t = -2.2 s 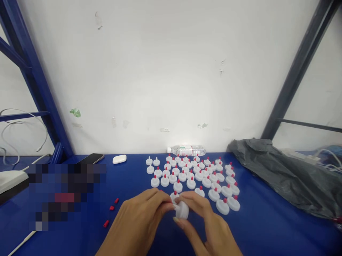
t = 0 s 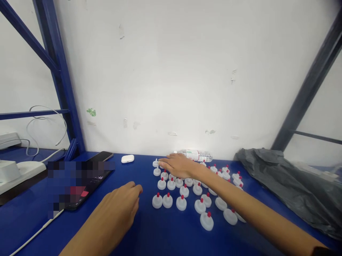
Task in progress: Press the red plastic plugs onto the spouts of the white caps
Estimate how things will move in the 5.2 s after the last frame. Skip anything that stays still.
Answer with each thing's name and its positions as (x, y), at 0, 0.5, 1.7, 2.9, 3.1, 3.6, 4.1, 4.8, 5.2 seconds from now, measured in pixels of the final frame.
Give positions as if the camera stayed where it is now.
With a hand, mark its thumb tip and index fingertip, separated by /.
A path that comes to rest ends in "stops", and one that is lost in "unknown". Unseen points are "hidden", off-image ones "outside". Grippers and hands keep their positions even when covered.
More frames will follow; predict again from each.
white spouted cap: (162, 165) (159, 166) (147, 176) (166, 169) (168, 168) hidden hidden hidden hidden
white spouted cap: (157, 171) (157, 171) (157, 171) (157, 171) (157, 171) (153, 172) (148, 174) (148, 173) (146, 174)
red plastic plug: hidden hidden hidden hidden hidden hidden (134, 172) (137, 173) (141, 173)
left hand: (133, 196)/(138, 204) (141, 169)/(139, 170) (139, 169)/(139, 184) (125, 191)/(123, 188) (121, 201)/(122, 200) (114, 196)/(123, 194) (133, 174)/(136, 173) (139, 173)/(141, 173) (135, 175)/(137, 188)
right hand: (160, 164)/(161, 168) (157, 170)/(154, 167) (160, 181)/(147, 189) (164, 160)/(161, 162) (165, 163)/(165, 170) (157, 173)/(153, 171) (152, 181)/(143, 173) (152, 177)/(151, 179) (164, 177)/(151, 187)

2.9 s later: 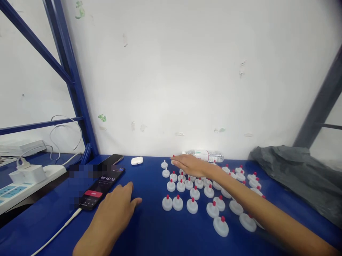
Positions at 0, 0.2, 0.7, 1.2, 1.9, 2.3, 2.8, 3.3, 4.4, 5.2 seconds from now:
white spouted cap: (166, 173) (166, 173) (162, 174) (158, 175) (157, 175) (155, 176) (159, 179) (163, 180) hidden (163, 179)
white spouted cap: (164, 165) (164, 165) (164, 165) (164, 165) (164, 165) (164, 165) (164, 165) (164, 165) (156, 176) (152, 171)
red plastic plug: hidden hidden hidden (142, 174) (146, 175) (149, 174) (153, 174) hidden hidden hidden
red plastic plug: (138, 203) (138, 203) (138, 203) (138, 203) (138, 203) (138, 203) hidden hidden hidden (152, 163)
left hand: (136, 192)/(134, 190) (133, 203)/(134, 202) (126, 197)/(134, 195) (142, 176)/(145, 174) (148, 175)/(150, 175) (144, 177)/(146, 189) (144, 188)/(146, 186) (133, 205)/(140, 211) (151, 171)/(151, 173) (146, 167)/(150, 162)
right hand: (173, 161)/(170, 163) (173, 164)/(174, 171) (166, 174)/(162, 173) (161, 183)/(151, 175) (160, 179)/(160, 181) (173, 179)/(160, 189) (160, 182)/(154, 183) (162, 178)/(160, 178) (156, 185)/(158, 184) (156, 173)/(149, 174)

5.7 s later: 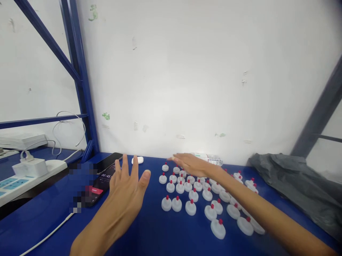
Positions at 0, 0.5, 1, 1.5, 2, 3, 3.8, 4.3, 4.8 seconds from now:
left hand: (145, 170)/(136, 157) (162, 159)/(160, 150) (170, 164)/(170, 160) (173, 170)/(172, 161) (169, 165)/(171, 159) (161, 171)/(160, 163) stops
right hand: (176, 161)/(169, 161) (249, 150)/(233, 150) (238, 158)/(220, 164) (225, 161)/(210, 163) (232, 158)/(219, 165) (221, 167)/(218, 172) (231, 166)/(228, 166) (249, 159)/(243, 162) unknown

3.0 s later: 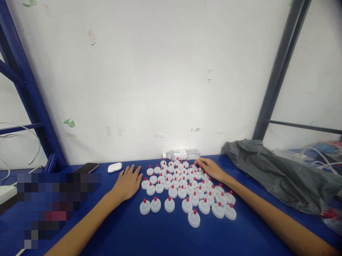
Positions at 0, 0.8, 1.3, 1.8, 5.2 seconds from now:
left hand: (141, 175)/(140, 167) (140, 175)/(139, 167) (140, 175)/(140, 167) (140, 175)/(140, 167) (193, 206)/(205, 231)
right hand: (197, 160)/(195, 166) (204, 158)/(202, 159) (219, 149)/(214, 153) unknown

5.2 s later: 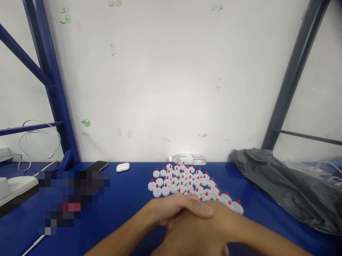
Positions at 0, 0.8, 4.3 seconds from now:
left hand: (203, 209)/(214, 236) (204, 245)/(194, 244) outside

